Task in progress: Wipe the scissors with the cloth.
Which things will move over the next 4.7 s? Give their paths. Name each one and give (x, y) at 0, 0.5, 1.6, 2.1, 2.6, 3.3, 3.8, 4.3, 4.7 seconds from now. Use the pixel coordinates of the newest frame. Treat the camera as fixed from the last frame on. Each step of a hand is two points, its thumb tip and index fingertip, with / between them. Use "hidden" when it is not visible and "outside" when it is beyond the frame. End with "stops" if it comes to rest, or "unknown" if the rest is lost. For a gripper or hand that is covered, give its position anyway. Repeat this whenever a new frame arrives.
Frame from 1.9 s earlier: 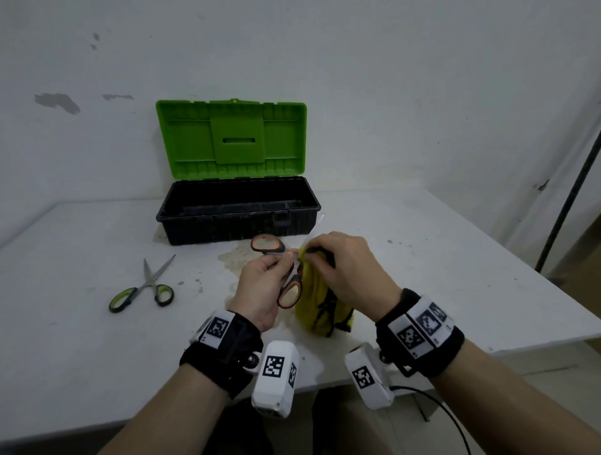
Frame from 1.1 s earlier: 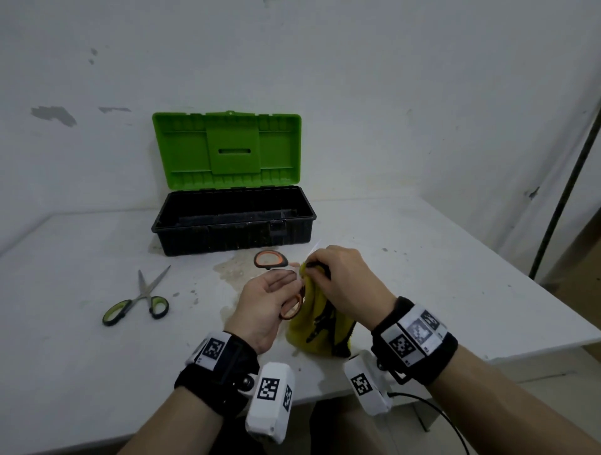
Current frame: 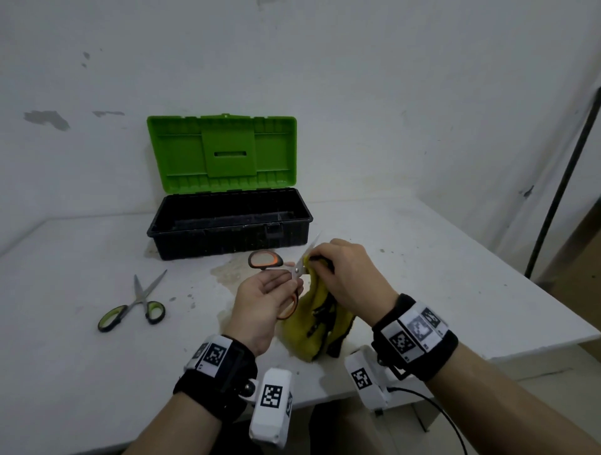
orange-handled scissors: (292, 273) (291, 271) (292, 271) (292, 281) (291, 281) (292, 278) (298, 289) stops
yellow cloth with black trim: (316, 319) (326, 309) (326, 309) (328, 308) (329, 316) (325, 320) (328, 320) (338, 325) (357, 310)
left hand: (294, 282)/(293, 270) (295, 282)/(297, 269) (295, 279)/(296, 269) (296, 292)/(300, 276) (291, 293)/(283, 266) (290, 288)/(296, 284) (292, 288)/(295, 281) (299, 291)/(296, 284) (301, 292)/(291, 288)
right hand: (312, 259)/(307, 260) (304, 267)/(298, 268) (307, 263)/(305, 263) (310, 263)/(306, 264) (310, 271)/(306, 272) (303, 275)/(299, 274) (307, 278)/(304, 275) (309, 282)/(307, 280) (331, 268)/(328, 264)

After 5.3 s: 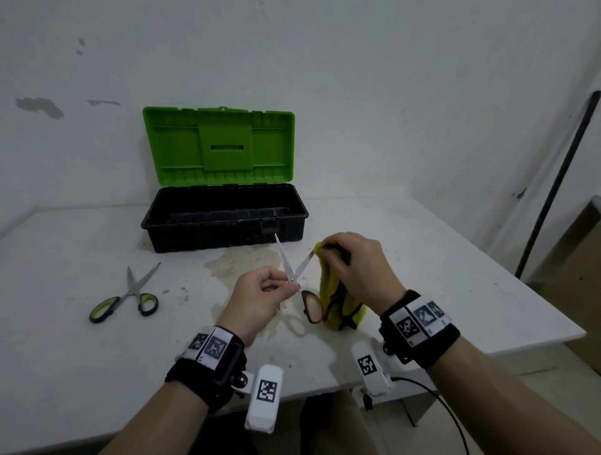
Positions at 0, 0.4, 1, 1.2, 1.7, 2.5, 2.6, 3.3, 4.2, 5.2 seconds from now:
orange-handled scissors: (296, 283) (295, 282) (296, 279) (295, 283) (293, 284) (299, 287) (298, 290) (298, 300) (299, 302) (296, 296)
yellow cloth with black trim: (339, 294) (339, 287) (331, 308) (330, 295) (332, 291) (328, 313) (326, 307) (326, 305) (326, 295) (333, 305)
left hand: (298, 282)/(288, 282) (296, 282)/(286, 280) (297, 280)/(288, 279) (297, 284)/(288, 282) (295, 285)/(287, 283) (299, 288)/(292, 285) (298, 290)/(291, 287) (298, 301)/(292, 297) (300, 305)/(294, 302) (299, 299)/(292, 296)
right hand: (324, 251)/(321, 249) (328, 239)/(325, 238) (303, 268)/(300, 270) (320, 247)/(317, 249) (326, 244)/(324, 247) (312, 277)/(308, 268) (317, 272)/(308, 269) (302, 267)/(306, 266) (314, 249)/(310, 251) (311, 263)/(308, 265)

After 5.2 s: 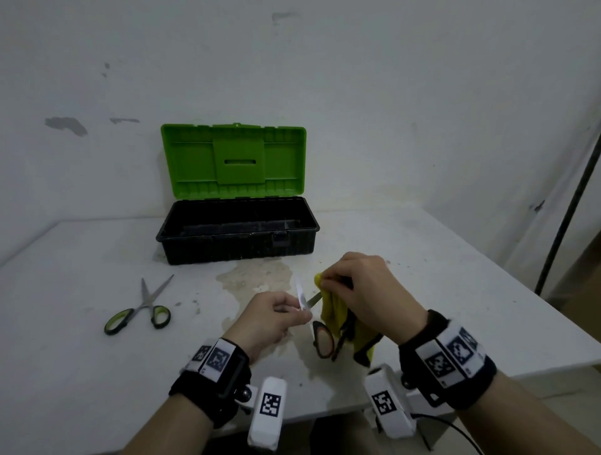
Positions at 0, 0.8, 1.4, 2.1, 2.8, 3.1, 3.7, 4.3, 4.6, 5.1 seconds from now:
orange-handled scissors: (307, 311) (309, 313) (297, 297) (295, 285) (290, 291) (289, 289) (288, 288) (289, 291) (292, 282) (291, 288)
yellow cloth with black trim: (345, 323) (349, 350) (358, 323) (331, 356) (313, 355) (308, 357) (314, 352) (321, 355) (311, 366) (316, 349)
left hand: (310, 315)/(303, 312) (303, 292)/(309, 309) (291, 290)/(290, 295) (295, 285)/(298, 295) (289, 283)/(304, 289) (285, 284)/(300, 293) (289, 285)/(296, 303) (284, 285)/(298, 290) (282, 282)/(294, 289) (287, 283)/(297, 300)
right hand: (322, 279)/(319, 281) (308, 311)/(309, 314) (328, 282)/(322, 285) (298, 294)/(298, 300) (293, 289)/(293, 300) (294, 290)/(292, 302) (300, 287)/(299, 299) (298, 291)/(298, 302) (289, 320)/(284, 327) (301, 286)/(301, 299)

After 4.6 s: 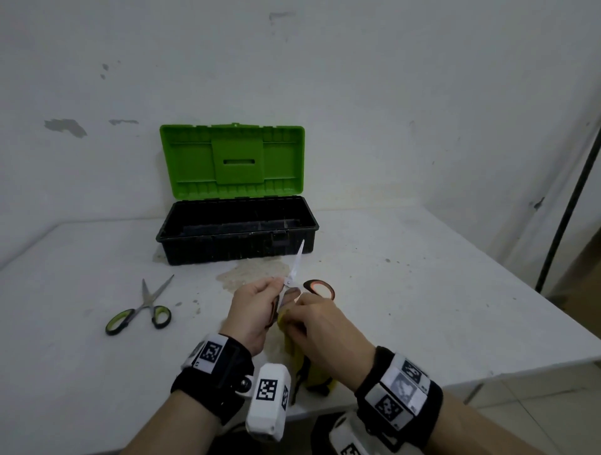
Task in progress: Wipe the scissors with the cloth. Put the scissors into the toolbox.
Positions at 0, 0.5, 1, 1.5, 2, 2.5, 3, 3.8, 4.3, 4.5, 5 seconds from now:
orange-handled scissors: (291, 281) (290, 287) (287, 287) (286, 259) (301, 264) (292, 251) (267, 237) (228, 217) hidden hidden hidden
yellow cloth with black trim: (308, 362) (314, 346) (315, 344) (358, 309) (351, 305) stops
left hand: (282, 281)/(294, 288) (286, 282)/(297, 299) (283, 279)/(294, 293) (278, 256)/(289, 263) (294, 260)/(305, 265) (285, 271)/(291, 263) (259, 253)/(262, 250) (161, 216)/(172, 225) (165, 223)/(172, 216) (163, 224)/(169, 220) (154, 277)/(150, 276)
right hand: (288, 319)/(284, 326) (300, 286)/(301, 298) (301, 288)/(301, 296) (364, 264)/(364, 272) (314, 274)/(314, 279) (304, 255)/(303, 259) (262, 252)/(280, 250) (223, 224)/(239, 224) (219, 243)/(230, 239) (221, 228)/(233, 232) (278, 246)/(284, 252)

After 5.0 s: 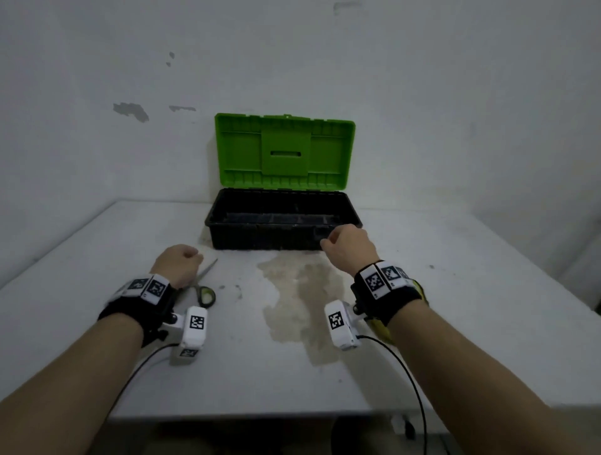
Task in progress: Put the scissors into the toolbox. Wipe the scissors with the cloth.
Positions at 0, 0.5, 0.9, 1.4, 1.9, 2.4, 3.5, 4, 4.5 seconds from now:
green-handled scissors: (197, 281) (197, 281) (194, 285) (280, 280) (326, 288) (330, 287) stops
yellow cloth with black trim: (394, 314) (414, 340) (400, 324) (389, 306) (390, 325) (383, 316) (406, 306) (409, 303) (412, 300)
left hand: (200, 257)/(196, 256) (185, 280)/(177, 293) (179, 288)/(176, 290) (273, 279)/(271, 289) (325, 282)/(319, 297) (328, 283)/(321, 296) stops
right hand: (322, 240)/(327, 246) (387, 298)/(397, 298) (378, 297)/(387, 306) (379, 251)/(378, 270) (353, 278)/(356, 279) (344, 269)/(342, 273) (371, 246)/(365, 251) (373, 245)/(368, 249) (375, 242)/(371, 247)

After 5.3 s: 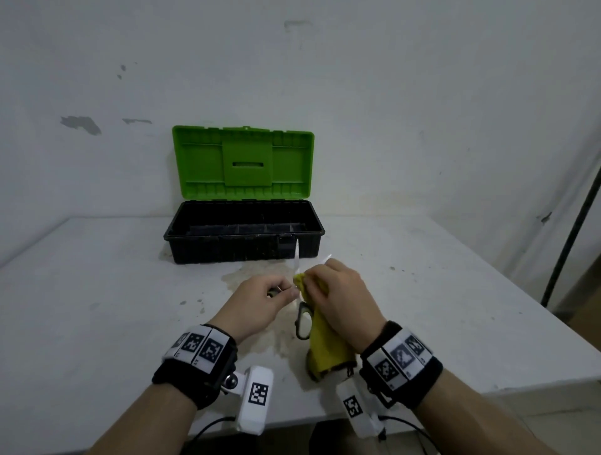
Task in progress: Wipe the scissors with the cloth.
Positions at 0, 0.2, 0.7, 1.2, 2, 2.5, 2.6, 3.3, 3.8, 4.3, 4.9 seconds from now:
green-handled scissors: (298, 291) (294, 293) (292, 293) (295, 297) (282, 287) (280, 289) (278, 290) (279, 283) (280, 281) (284, 286) (284, 286)
yellow cloth with black trim: (326, 338) (345, 297) (347, 298) (339, 318) (330, 323) (312, 324) (307, 326) (318, 325) (308, 325) (313, 323) (313, 315)
left hand: (297, 287)/(292, 301) (292, 289)/(287, 303) (291, 291)/(286, 304) (290, 295)/(292, 303) (273, 270)/(278, 279) (284, 285)/(288, 281) (281, 285)/(286, 282) (282, 279)/(286, 277) (282, 275)/(287, 274) (284, 281)/(289, 280) (283, 278)/(288, 281)
right hand: (304, 278)/(307, 283) (334, 248)/(332, 254) (334, 250)/(331, 255) (320, 266)/(318, 271) (311, 269)/(308, 272) (290, 282)/(288, 275) (290, 287)/(285, 281) (299, 284)/(296, 282) (295, 288)/(293, 286) (310, 282)/(302, 281) (320, 259)/(318, 270)

